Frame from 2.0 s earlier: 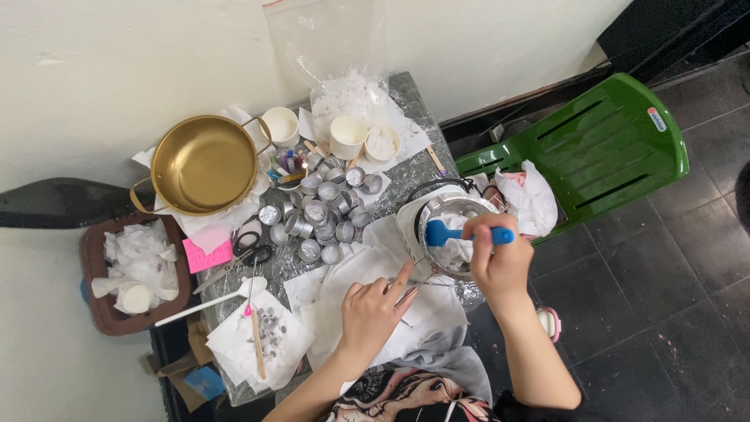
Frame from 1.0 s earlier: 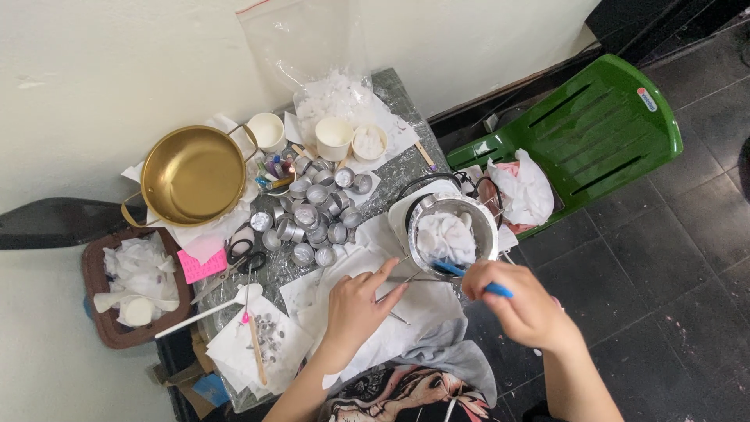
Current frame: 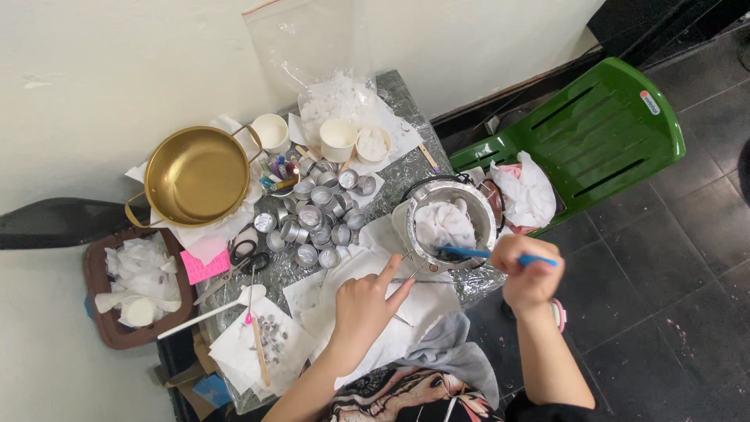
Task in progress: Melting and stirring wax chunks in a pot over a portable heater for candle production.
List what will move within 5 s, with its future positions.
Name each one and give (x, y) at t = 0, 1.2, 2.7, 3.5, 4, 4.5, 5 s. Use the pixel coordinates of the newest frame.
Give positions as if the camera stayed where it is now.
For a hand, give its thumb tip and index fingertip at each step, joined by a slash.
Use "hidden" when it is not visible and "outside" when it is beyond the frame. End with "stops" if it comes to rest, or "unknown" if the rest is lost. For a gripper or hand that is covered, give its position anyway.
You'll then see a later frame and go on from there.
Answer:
blue silicone spatula: (485, 254) (510, 198) (519, 195) (494, 196) (504, 186) (517, 193) (486, 205)
right hand: (552, 268)/(516, 271) (562, 164)/(536, 188) (593, 160)/(559, 179) (525, 162)/(512, 186) (549, 136)/(530, 165) (577, 148)/(552, 173) (488, 190)/(488, 203)

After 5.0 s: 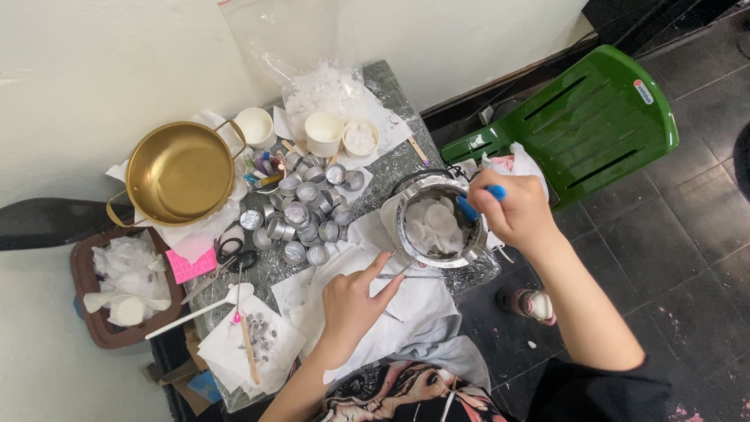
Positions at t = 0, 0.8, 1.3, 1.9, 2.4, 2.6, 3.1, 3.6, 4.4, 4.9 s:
blue silicone spatula: (477, 202) (513, 202) (528, 224) (522, 234) (524, 243) (527, 252) (510, 246) (526, 253) (542, 261) (549, 259)
right hand: (478, 187)/(480, 200) (564, 153)/(545, 181) (602, 199)/(574, 218) (608, 241)/(574, 243) (614, 265)/(575, 261) (618, 274)/(576, 267) (573, 241)/(539, 244) (614, 262)/(573, 254) (631, 285)/(588, 266) (644, 292)/(594, 269)

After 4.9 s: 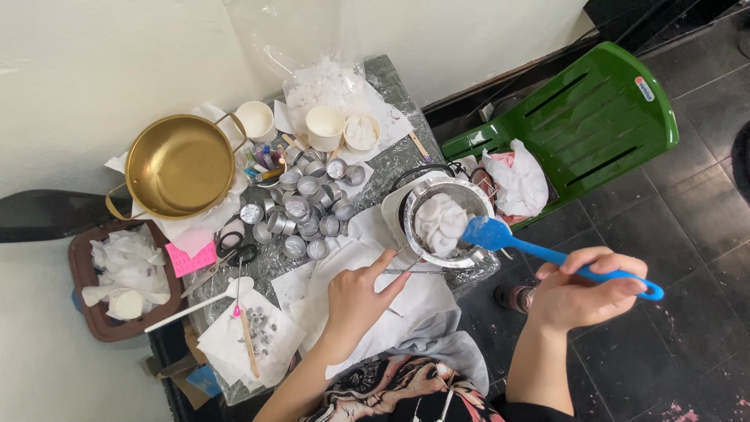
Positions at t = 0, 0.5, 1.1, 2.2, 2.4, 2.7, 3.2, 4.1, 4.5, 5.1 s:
blue silicone spatula: (551, 256) (521, 230) (499, 226) (475, 188) (476, 181) (479, 180) (486, 194) (531, 223) (508, 208) (500, 204)
right hand: (646, 289)/(595, 266) (583, 249)/(558, 233) (540, 241)/(521, 233) (539, 164)/(499, 177) (536, 140)/(500, 164) (539, 136)/(507, 162) (551, 166)/(517, 182) (596, 256)/(562, 234) (574, 204)/(538, 207) (541, 171)/(516, 189)

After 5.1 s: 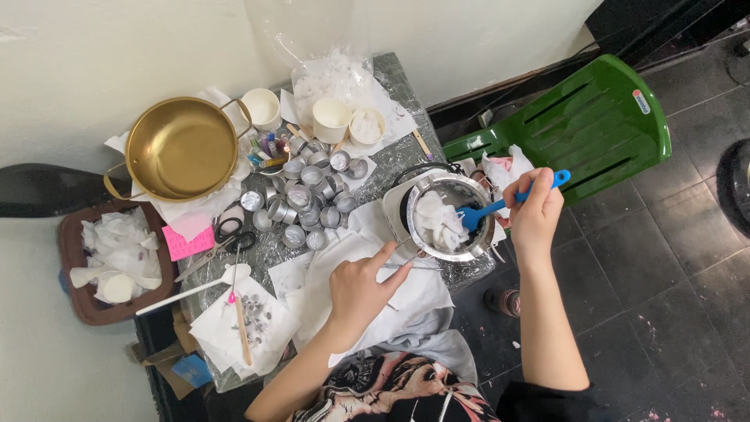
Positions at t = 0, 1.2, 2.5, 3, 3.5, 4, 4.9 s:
blue silicone spatula: (505, 203) (504, 241) (460, 221) (479, 196) (472, 198) (477, 188) (482, 201)
right hand: (548, 171)/(522, 188) (570, 232)/(534, 233) (500, 225)/(482, 218) (511, 182)/(503, 187) (494, 185)/(493, 188) (501, 168)/(498, 174) (515, 193)/(512, 192)

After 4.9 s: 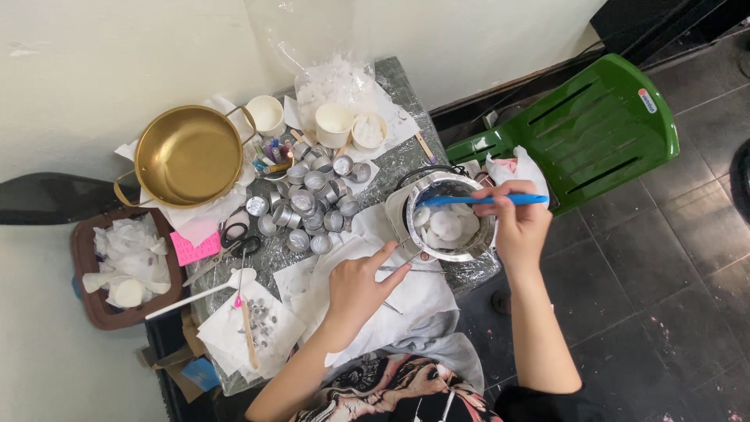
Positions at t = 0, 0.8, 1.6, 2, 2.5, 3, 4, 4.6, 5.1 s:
blue silicone spatula: (478, 200) (490, 194) (478, 186) (464, 178) (442, 182) (499, 183) (521, 209) (531, 227) (530, 232)
left hand: (406, 268)/(393, 245) (404, 268)/(391, 246) (399, 263)/(388, 238) (400, 248)/(376, 233) (402, 245)/(374, 227) (401, 245)/(376, 235) (402, 259)/(376, 256) (411, 230)/(413, 212) (433, 214)/(443, 205)
right hand: (511, 192)/(508, 191) (513, 188)/(516, 187) (496, 162)/(497, 169) (476, 145)/(481, 139) (455, 149)/(459, 151) (535, 169)/(526, 178) (560, 224)/(555, 207) (586, 245)/(577, 234) (582, 249)/(571, 240)

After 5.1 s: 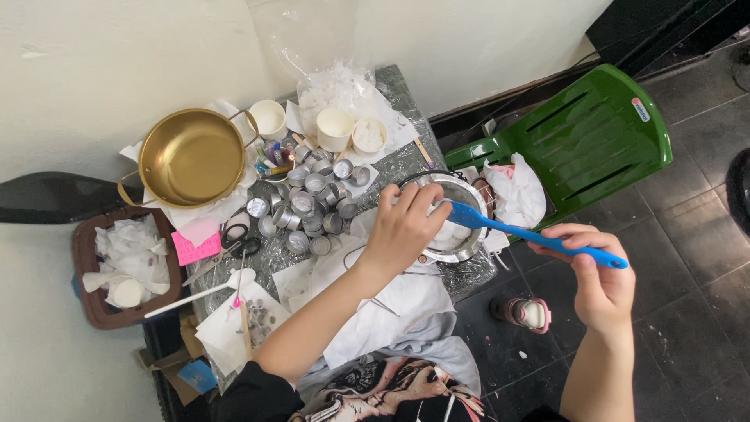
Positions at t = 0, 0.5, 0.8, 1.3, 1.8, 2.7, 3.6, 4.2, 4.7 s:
left hand: (433, 216)/(443, 207) (433, 216)/(441, 208) (440, 215)/(447, 203) (437, 211)/(442, 204) (432, 218)/(437, 217) (442, 219)/(439, 215) (441, 225)/(440, 219) (440, 230)/(449, 207) (443, 220)/(443, 213)

